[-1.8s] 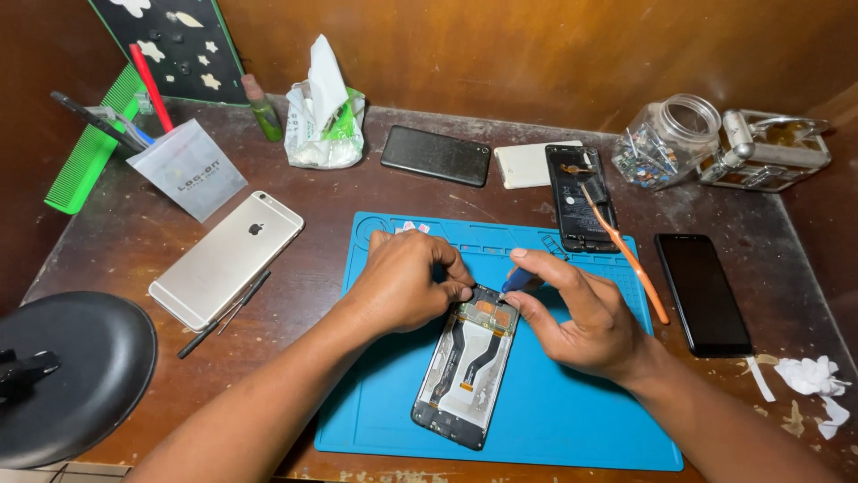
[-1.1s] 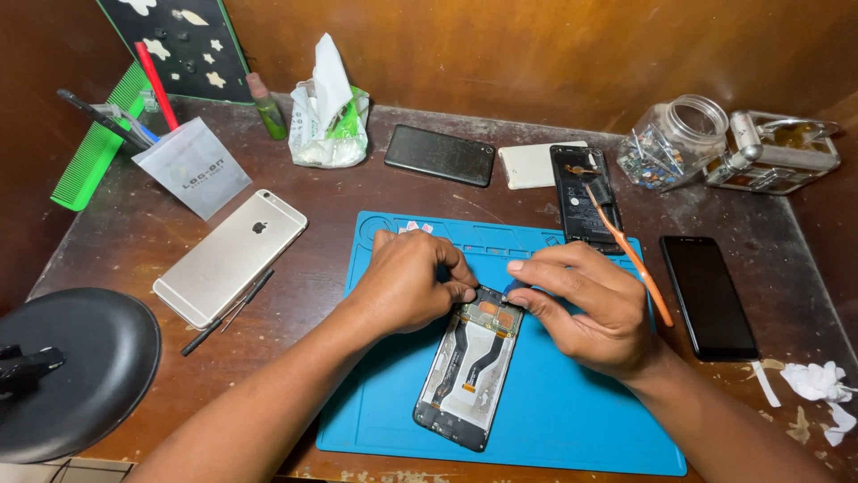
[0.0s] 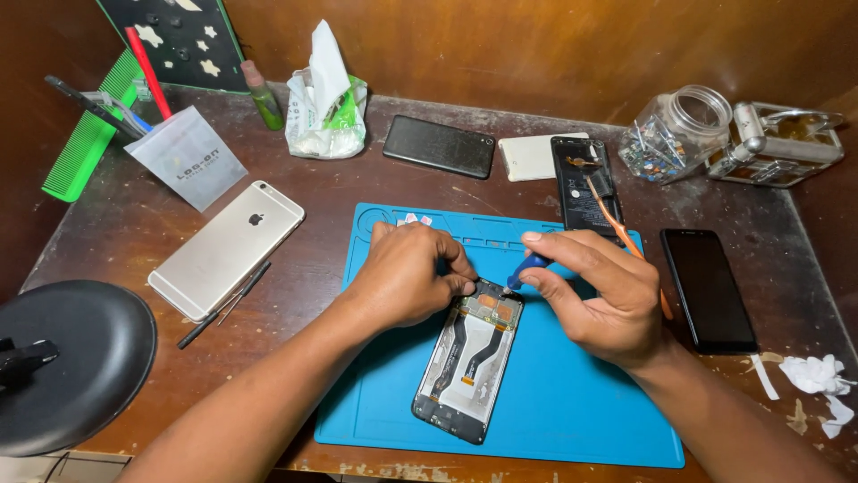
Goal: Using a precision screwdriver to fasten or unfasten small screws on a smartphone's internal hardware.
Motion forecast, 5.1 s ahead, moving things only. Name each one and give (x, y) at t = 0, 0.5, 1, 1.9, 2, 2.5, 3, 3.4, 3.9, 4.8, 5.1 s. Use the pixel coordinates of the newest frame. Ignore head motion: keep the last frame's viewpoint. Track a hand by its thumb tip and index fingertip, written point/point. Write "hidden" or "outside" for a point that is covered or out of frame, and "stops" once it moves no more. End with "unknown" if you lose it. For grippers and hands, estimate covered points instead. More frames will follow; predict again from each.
blue precision screwdriver: (527, 267) (520, 276) (521, 276) (516, 278) (516, 275) (519, 272) (522, 272) (519, 273) (517, 275) (513, 280) (518, 273)
right hand: (527, 266)/(525, 238) (519, 272)/(516, 251) (530, 261)/(510, 250) (513, 274)/(505, 253) (509, 281)/(506, 247) (514, 272)/(504, 245) (515, 275)/(509, 245) (522, 267)/(503, 244) (516, 275)/(500, 250) (518, 279)/(496, 254) (507, 279)/(495, 253)

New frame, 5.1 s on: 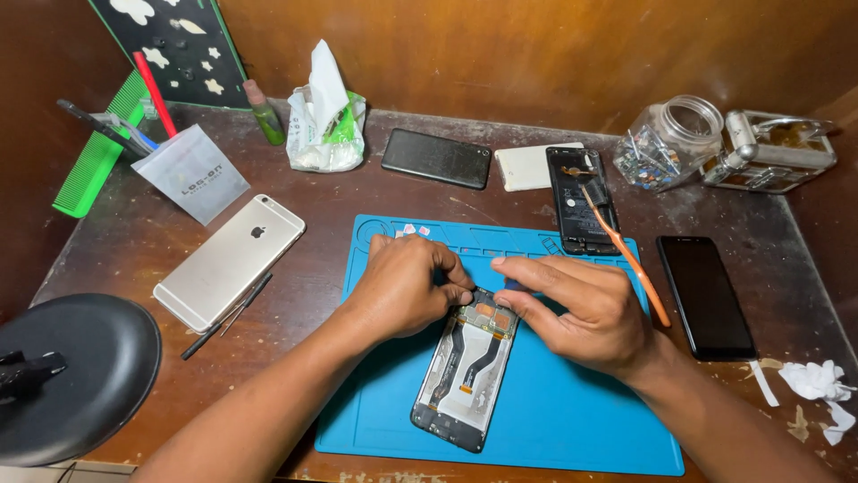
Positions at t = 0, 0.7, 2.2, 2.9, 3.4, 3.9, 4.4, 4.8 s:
blue precision screwdriver: (512, 284) (509, 290) (513, 285) (588, 257) (583, 266) (587, 264) (573, 281) (569, 285)
left hand: (467, 294)/(464, 296) (467, 295)/(464, 297) (469, 297)/(465, 297) (467, 299)/(460, 296) (466, 304)/(461, 295) (475, 288)/(475, 281) (510, 309)/(510, 294) (509, 304)/(509, 301)
right hand: (502, 290)/(490, 265) (505, 297)/(489, 263) (513, 289)/(495, 273) (588, 251)/(579, 236) (578, 259)/(561, 249) (592, 259)/(581, 241) (587, 284)/(588, 255) (579, 289)/(581, 261)

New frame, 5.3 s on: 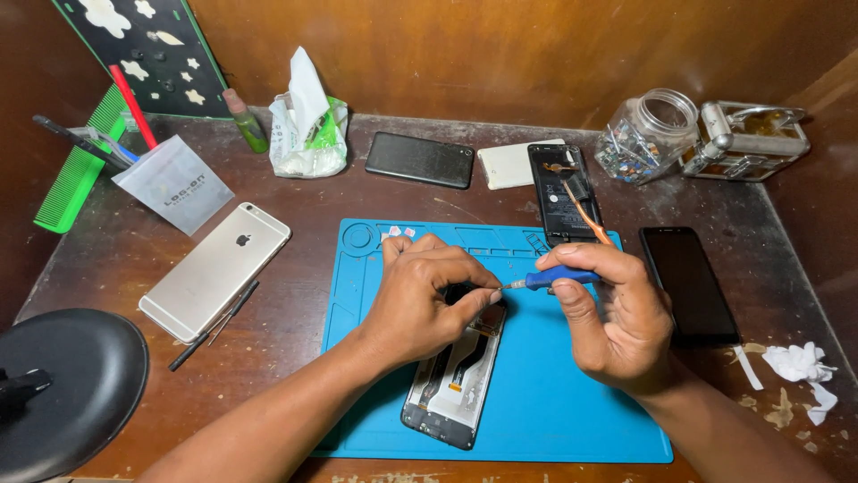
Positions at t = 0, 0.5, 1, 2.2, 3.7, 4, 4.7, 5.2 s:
blue precision screwdriver: (552, 276) (553, 277) (548, 276) (533, 264) (483, 253) stops
left hand: (494, 295)/(494, 291) (492, 294)/(495, 292) (492, 293)/(495, 291) (446, 288)/(437, 290) (448, 290)/(437, 296) (441, 298)/(434, 297) (440, 304)/(437, 290) (441, 304)/(440, 290)
right hand: (566, 281)/(565, 254) (564, 284)/(562, 255) (559, 282)/(557, 253) (533, 275)/(550, 239) (479, 262)/(486, 226) (484, 262)/(492, 226) (483, 265)/(488, 231) (478, 265)/(481, 231)

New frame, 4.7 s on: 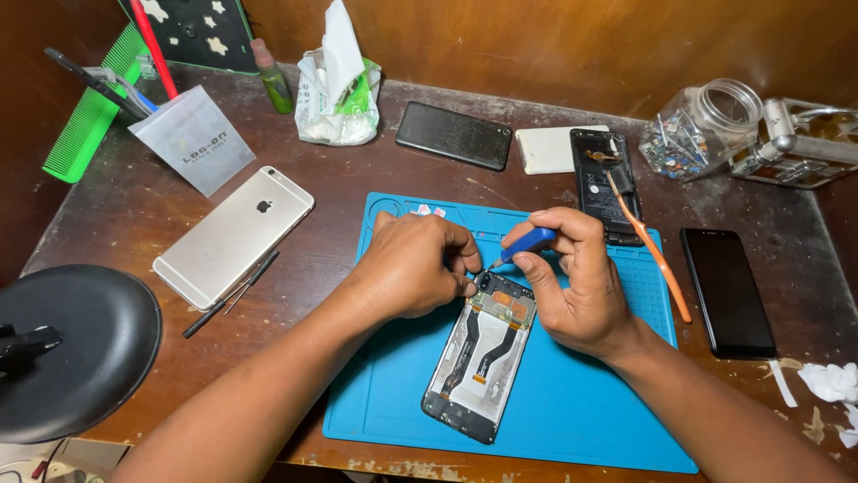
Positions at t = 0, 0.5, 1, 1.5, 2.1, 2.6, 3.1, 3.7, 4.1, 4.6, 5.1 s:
blue precision screwdriver: (526, 243) (521, 243) (506, 245) (504, 250) (506, 252) (503, 256) (505, 251) (506, 250) (506, 249) (501, 259) (506, 250)
left hand: (469, 290)/(468, 275) (470, 290)/(470, 275) (471, 289)/(467, 277) (471, 290)/(470, 280) (469, 289)/(470, 281) (478, 279)/(471, 282) stops
right hand: (522, 253)/(533, 217) (517, 252)/(525, 216) (505, 246)/(500, 216) (511, 238)/(501, 220) (519, 238)/(501, 221) (511, 244)/(502, 222) (512, 238)/(500, 219) (517, 237)/(495, 217) (518, 236)/(492, 217) (505, 243)/(498, 218) (514, 235)/(491, 217)

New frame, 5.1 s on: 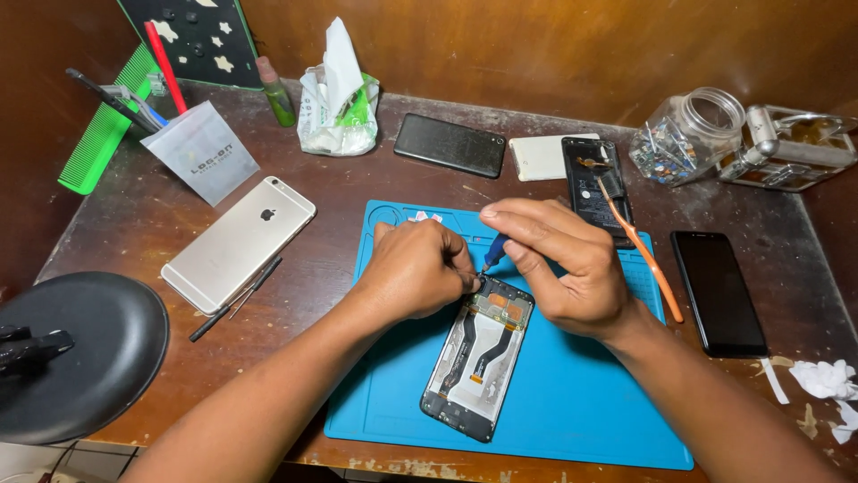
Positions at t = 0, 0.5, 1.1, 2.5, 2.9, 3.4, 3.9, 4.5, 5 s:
blue precision screwdriver: (496, 250) (491, 255) (495, 254) (495, 250) (496, 250) (499, 248) (499, 245) (509, 241) (528, 235)
left hand: (476, 277)/(468, 284) (474, 277)/(466, 283) (475, 279)/(469, 283) (463, 272)/(468, 284) (463, 274)/(468, 286) (452, 272)/(466, 287) (453, 272)/(463, 288) (448, 271)/(462, 289) (463, 275)/(463, 285)
right hand: (504, 234)/(481, 218) (492, 246)/(479, 220) (502, 241)/(477, 222) (493, 250)/(481, 239) (493, 242)/(486, 233) (486, 240)/(489, 232) (482, 242)/(495, 229) (486, 237)/(509, 232) (500, 230)/(519, 223)

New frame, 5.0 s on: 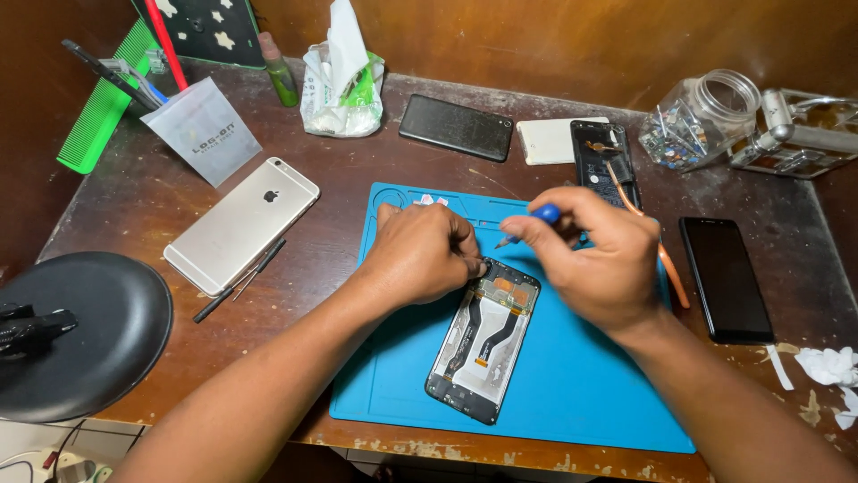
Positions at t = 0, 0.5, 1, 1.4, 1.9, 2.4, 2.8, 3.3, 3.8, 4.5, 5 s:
blue precision screwdriver: (539, 219) (631, 202) (611, 223) (602, 236) (620, 231) (612, 237) (609, 239) (608, 255) (605, 258) (535, 237) (508, 240)
opened smartphone with exposed ribbon cables: (483, 341) (482, 338) (482, 339) (498, 340) (500, 342) (504, 344) (504, 344) (504, 344) (504, 344) (499, 342) (496, 343)
left hand: (470, 260)/(470, 270) (504, 308)/(489, 258) (502, 302)/(487, 258) (503, 300)/(464, 258) (505, 302)/(474, 258) (540, 295)/(540, 272) (535, 288)/(532, 284) (528, 285)/(524, 286) (525, 281)/(525, 278) (452, 274)/(456, 269) (456, 273)/(457, 264)
right hand: (511, 214)/(530, 207) (628, 191)/(636, 178) (604, 224)/(613, 194) (592, 238)/(597, 213) (626, 231)/(629, 204) (628, 235)/(624, 205) (621, 241)/(623, 209) (608, 262)/(620, 233) (605, 267)/(643, 231) (537, 240)/(545, 206) (508, 246)/(508, 212)

